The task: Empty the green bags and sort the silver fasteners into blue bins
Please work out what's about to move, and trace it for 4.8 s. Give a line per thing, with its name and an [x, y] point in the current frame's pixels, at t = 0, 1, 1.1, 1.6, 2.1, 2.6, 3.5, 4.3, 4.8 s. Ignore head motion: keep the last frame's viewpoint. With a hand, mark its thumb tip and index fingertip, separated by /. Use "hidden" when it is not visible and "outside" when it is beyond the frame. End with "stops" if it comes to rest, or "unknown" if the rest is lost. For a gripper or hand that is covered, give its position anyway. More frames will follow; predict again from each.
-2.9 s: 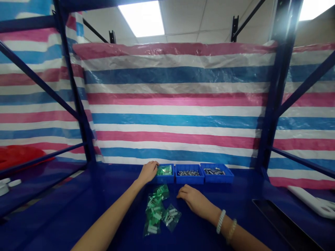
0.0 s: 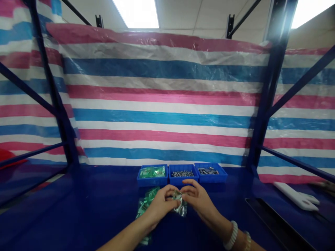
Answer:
green bag showing silver fasteners: [180, 204] [181, 190] [166, 172] [149, 172] [147, 172] [147, 172] [147, 172] hidden hidden
small green plastic bag: [153, 194] [153, 194] [153, 194] [153, 194] [156, 194] [176, 190] [177, 194] [162, 168] hidden
small green plastic bag: [150, 202] [150, 202] [150, 202] [150, 202] [150, 202] [150, 202] [150, 202] [150, 202] [160, 196]
left hand: [182, 203]/[179, 194] [172, 187]/[172, 186] [161, 171]/[159, 169] [148, 164]/[146, 163] [156, 203]/[157, 191] [176, 185]/[169, 187] [178, 197]/[178, 194] [164, 165]/[161, 164] [158, 181]/[157, 179]
right hand: [180, 196]/[183, 183] [190, 194]/[186, 189] [189, 193]/[184, 186] [184, 194]/[180, 196] [181, 196]/[179, 198] [184, 191]/[182, 187] [187, 192]/[184, 191] stops

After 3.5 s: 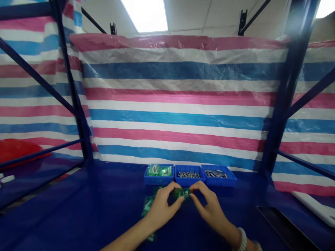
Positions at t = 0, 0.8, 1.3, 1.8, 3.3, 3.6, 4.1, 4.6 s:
small green plastic bag: [182, 194] [168, 168] hidden hidden hidden hidden hidden hidden
small green plastic bag: [159, 208] [159, 208] [168, 200] [176, 193] [169, 164] [169, 165] [172, 167] [172, 170]
left hand: [183, 198]/[183, 195] [170, 165]/[167, 164] [164, 180]/[163, 178] [172, 193]/[175, 184] [169, 155]/[169, 154] [167, 156]/[167, 154] [166, 157]/[165, 155] [166, 160]/[165, 158]
right hand: [193, 193]/[189, 192] [193, 190]/[189, 189] [193, 191]/[189, 191] [192, 189]/[190, 186] [199, 183]/[195, 182] [199, 184]/[195, 184] [199, 185]/[193, 185] [199, 187]/[192, 186]

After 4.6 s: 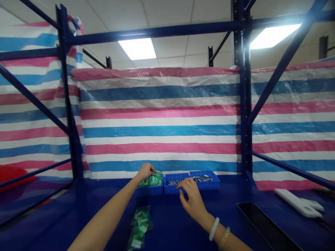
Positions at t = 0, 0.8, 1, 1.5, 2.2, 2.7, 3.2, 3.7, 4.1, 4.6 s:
small green plastic bag: [141, 215] [141, 215] [144, 209] [155, 183] [164, 193] [164, 195] [142, 164] [146, 170] [144, 173] [144, 177]
left hand: [157, 171]/[157, 169] [142, 219]/[147, 204] [145, 214]/[149, 204] [154, 193]/[156, 187] [162, 207]/[166, 214] [166, 198]/[166, 196] [143, 164]/[144, 165] [149, 168]/[146, 170] [147, 172]/[145, 173] [143, 174]/[147, 172]
right hand: [183, 191]/[177, 190] [176, 204]/[169, 204] [180, 198]/[174, 196] [176, 198]/[175, 191] [179, 201]/[174, 204] [174, 201]/[172, 194] [173, 207]/[169, 200] [173, 209]/[169, 203] [174, 208]/[169, 204] [173, 211]/[168, 209]

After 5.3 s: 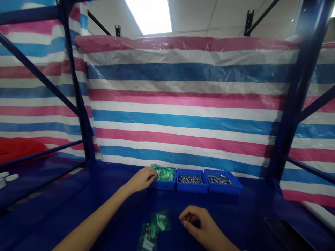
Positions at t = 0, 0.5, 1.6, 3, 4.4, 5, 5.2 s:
small green plastic bag: [161, 221] [165, 221] [190, 212] [159, 171] hidden hidden hidden
small green plastic bag: [148, 239] [148, 239] [148, 239] [153, 238] [150, 159] [151, 168] [150, 170]
left hand: [155, 175]/[158, 178] [167, 236]/[167, 215] [178, 217]/[181, 229] outside/[160, 229] [149, 158]/[148, 159] [151, 163]/[149, 163] [150, 164]/[149, 164]
right hand: [185, 222]/[180, 222] [187, 216]/[183, 215] [207, 225]/[195, 224] [189, 205]/[189, 196] [194, 199]/[192, 196] [191, 203]/[190, 201] [190, 203]/[190, 203]

